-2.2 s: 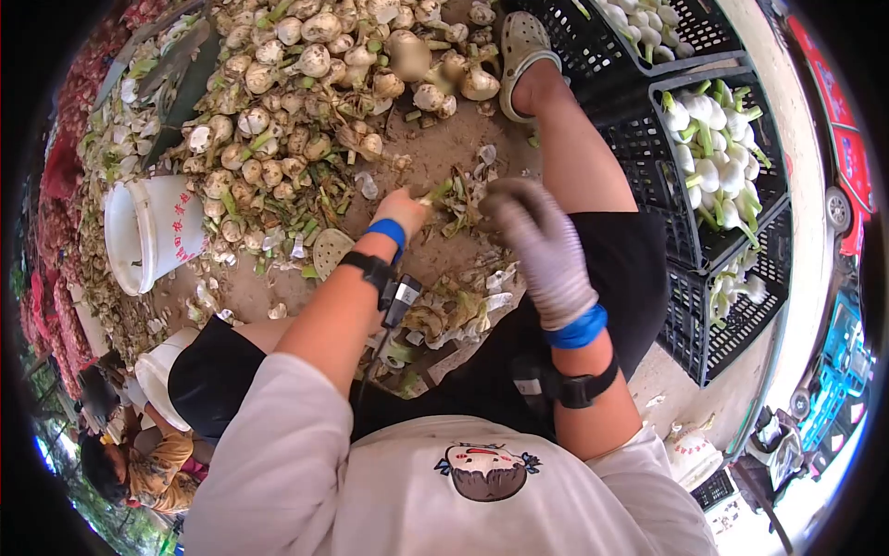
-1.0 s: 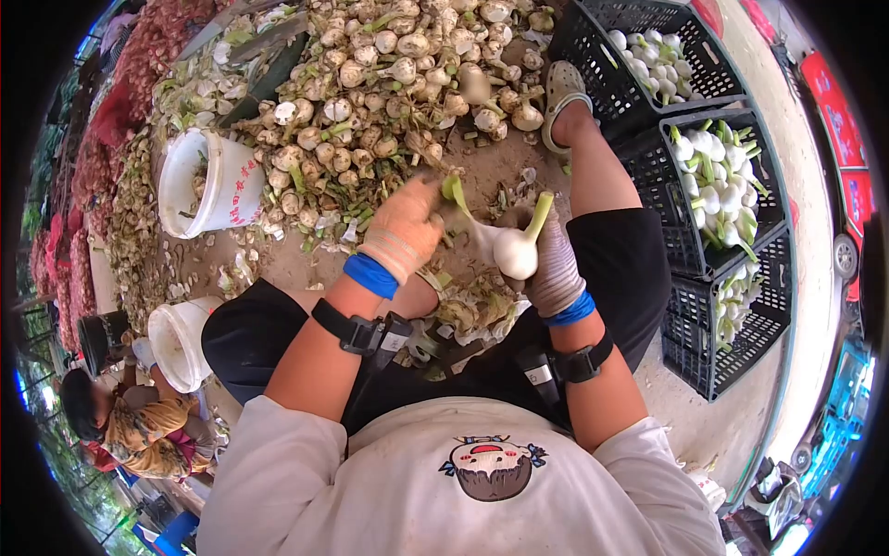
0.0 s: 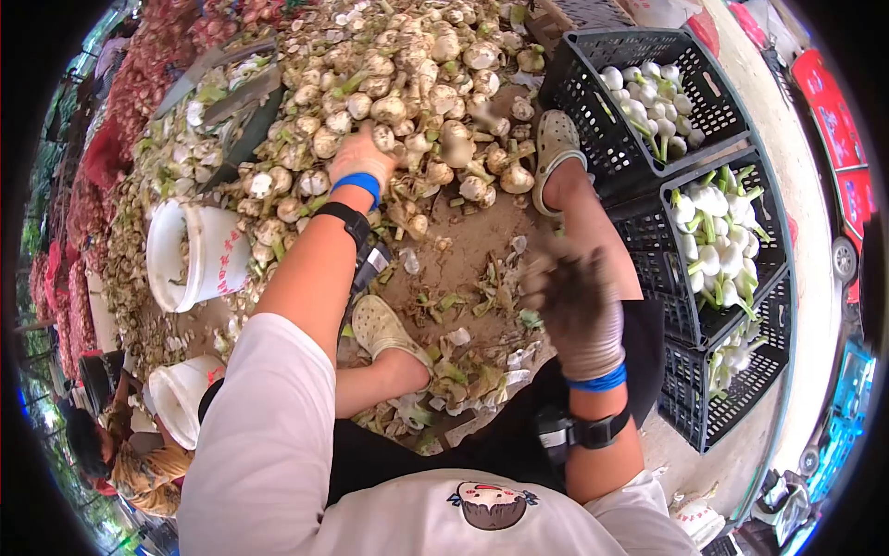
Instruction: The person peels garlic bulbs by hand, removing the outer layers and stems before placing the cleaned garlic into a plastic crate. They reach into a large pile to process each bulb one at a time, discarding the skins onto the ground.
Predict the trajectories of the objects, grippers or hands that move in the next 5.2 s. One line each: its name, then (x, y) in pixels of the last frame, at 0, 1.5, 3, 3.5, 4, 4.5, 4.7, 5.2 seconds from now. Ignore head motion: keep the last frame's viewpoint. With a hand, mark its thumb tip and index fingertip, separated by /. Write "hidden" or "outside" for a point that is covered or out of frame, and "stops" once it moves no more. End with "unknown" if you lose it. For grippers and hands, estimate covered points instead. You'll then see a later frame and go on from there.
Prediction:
garlic bulb with green stem: (381, 138) (508, 354) hidden hidden hidden hidden hidden hidden
garlic bulb with green stem: hidden hidden (488, 205) (479, 349) (481, 356) (482, 372) (505, 369) (502, 330)
left hand: (392, 156)/(364, 129) (426, 315)/(430, 292) (438, 215)/(447, 197) (442, 328)/(434, 303) (445, 353)/(452, 334) (465, 389)/(463, 355) (422, 332)/(420, 306) (464, 416)/(479, 381)
right hand: (592, 252)/(547, 248) (545, 309)/(492, 323) (499, 283)/(528, 211) (450, 394)/(467, 323) (484, 390)/(487, 331) (510, 344)/(502, 316) (542, 319)/(489, 327) (519, 305)/(501, 307)

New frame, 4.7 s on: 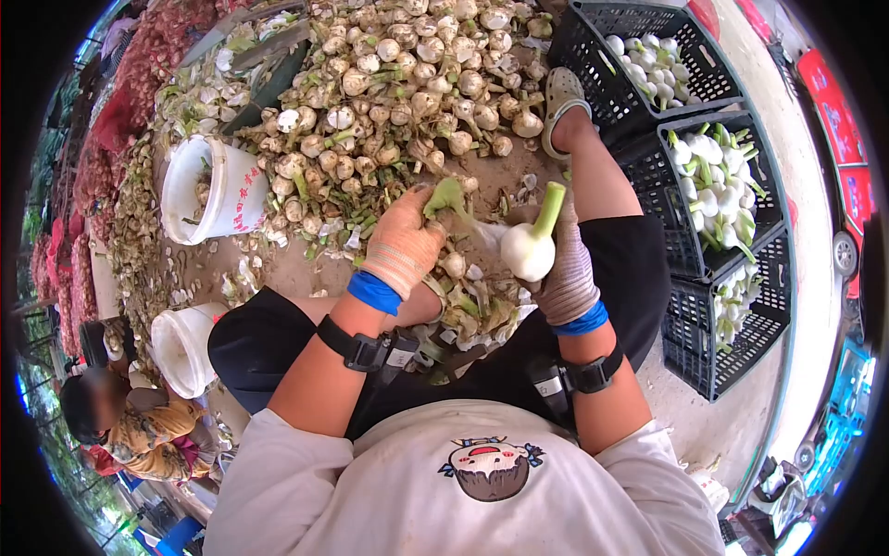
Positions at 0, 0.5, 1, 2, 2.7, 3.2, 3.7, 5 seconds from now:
garlic bulb with green stem: (528, 249) (521, 229) hidden hidden hidden hidden hidden hidden
garlic bulb with green stem: hidden hidden (463, 232) (489, 221) (493, 234) (513, 223) hidden hidden
left hand: (448, 216)/(446, 196) (486, 306)/(500, 275) (465, 239)/(463, 229) (475, 238)/(467, 220) (448, 245)/(451, 223) (466, 306)/(482, 290) (388, 97)/(397, 82) (471, 236)/(463, 229)
right hand: (561, 189)/(513, 205) (536, 204)/(519, 209) (547, 161)/(531, 167) (502, 220)/(493, 212) (509, 204)/(489, 214) (531, 184)/(507, 189) (558, 106)/(531, 117) (535, 190)/(504, 200)

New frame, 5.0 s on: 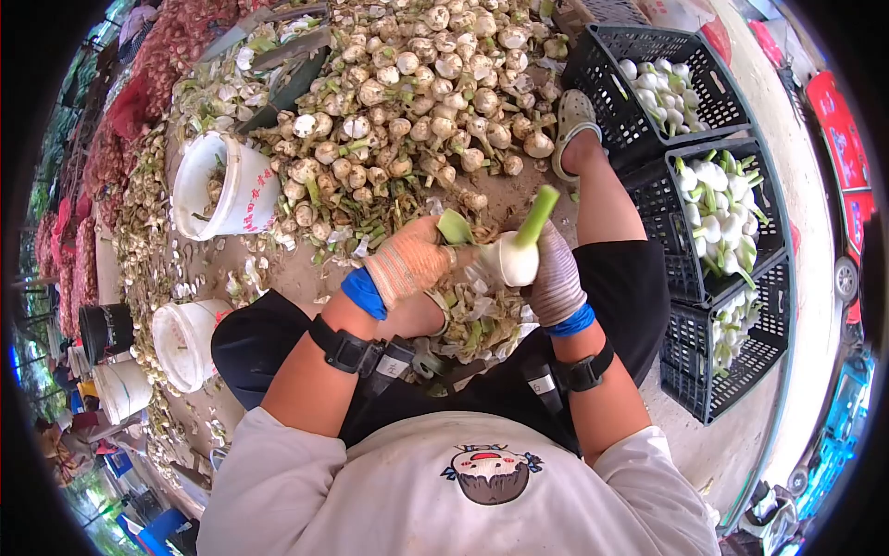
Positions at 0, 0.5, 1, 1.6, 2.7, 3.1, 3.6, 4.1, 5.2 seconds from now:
garlic bulb with green stem: (517, 259) (516, 247) (562, 173) (649, 64) stops
garlic bulb with green stem: hidden hidden hidden (492, 157) (506, 239) (500, 275) (492, 255) (475, 276) (498, 248)
left hand: (481, 254)/(472, 246) (462, 249)/(462, 234) (448, 269)/(448, 232) (474, 153)/(492, 161) (472, 240)/(470, 230) (489, 278)/(506, 258) (441, 268)/(450, 239) (464, 244)/(476, 237) (485, 263)/(482, 239)
right hand: (544, 212)/(514, 221) (525, 211)/(507, 218) (586, 140)/(555, 141) (487, 184)/(506, 141) (522, 238)/(507, 212) (525, 230)/(503, 232) (514, 228)/(495, 225) (493, 239)/(470, 245) (502, 238)/(504, 223)

